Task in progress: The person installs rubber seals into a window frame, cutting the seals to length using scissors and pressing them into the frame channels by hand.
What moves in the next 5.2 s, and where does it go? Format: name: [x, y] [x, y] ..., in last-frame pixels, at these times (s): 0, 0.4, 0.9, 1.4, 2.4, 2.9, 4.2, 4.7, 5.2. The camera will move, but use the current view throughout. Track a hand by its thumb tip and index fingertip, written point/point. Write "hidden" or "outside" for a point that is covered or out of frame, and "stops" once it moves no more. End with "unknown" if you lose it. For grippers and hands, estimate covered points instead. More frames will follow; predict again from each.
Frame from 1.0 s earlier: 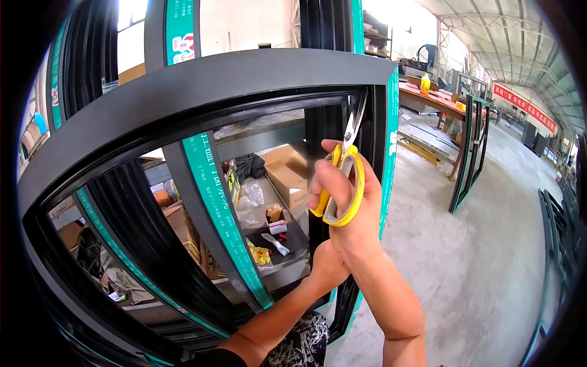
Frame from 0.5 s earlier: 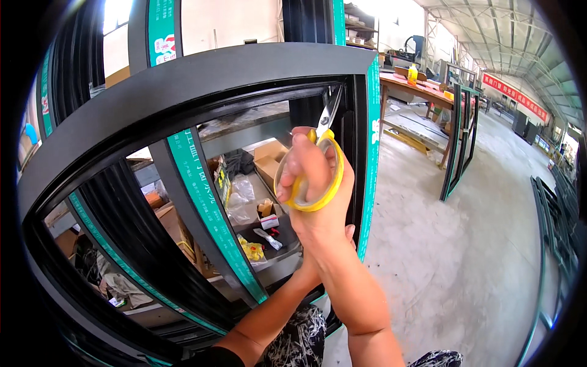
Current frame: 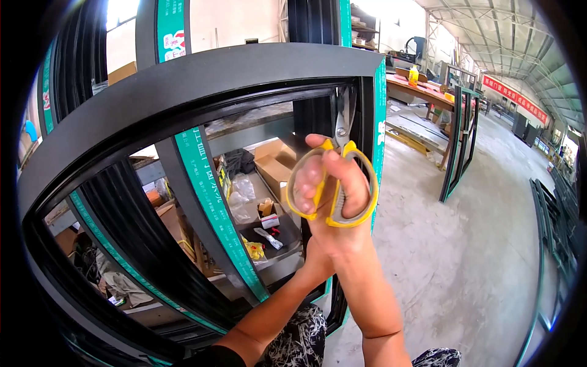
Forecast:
yellow-handled scissors: [337, 161] [345, 154] [326, 139] [338, 161] [368, 345] [370, 347] [365, 353] stops
left hand: [355, 237]/[350, 237] [351, 237]/[349, 232] [352, 239]/[348, 239] [355, 240]/[351, 236] [354, 184]/[351, 200] [357, 181]/[353, 199] [358, 180]/[354, 196] [356, 177]/[355, 196] [347, 229]/[338, 215]
right hand: [334, 150]/[309, 139] [346, 139]/[315, 130] [325, 105]/[306, 117] [369, 137]/[341, 130] [366, 343]/[374, 345] [366, 348]/[373, 345] [360, 111]/[384, 85] [359, 141]/[384, 107] [359, 151]/[386, 117]

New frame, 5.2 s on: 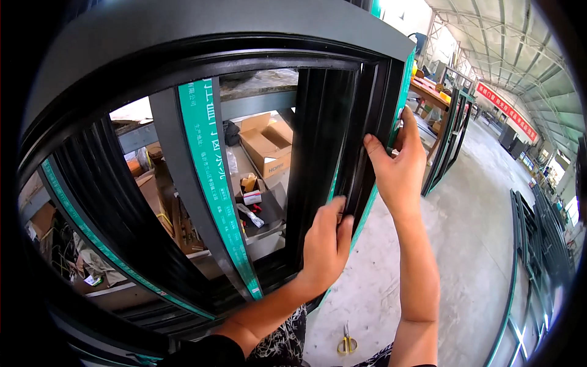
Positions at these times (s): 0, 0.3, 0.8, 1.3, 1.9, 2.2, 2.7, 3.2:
left hand: [349, 216]/[340, 200] [345, 220]/[341, 212] [343, 219]/[340, 212] [341, 232]/[337, 225] [336, 242]/[331, 238] [336, 241]/[332, 236] [328, 260]/[324, 256] [329, 259]/[324, 257]
right hand: [371, 137]/[402, 107] [372, 139]/[403, 107] [364, 170]/[391, 139] [360, 185]/[389, 156] [349, 213]/[373, 187] [347, 222]/[372, 197] [342, 238]/[359, 218] [354, 199]/[373, 185]

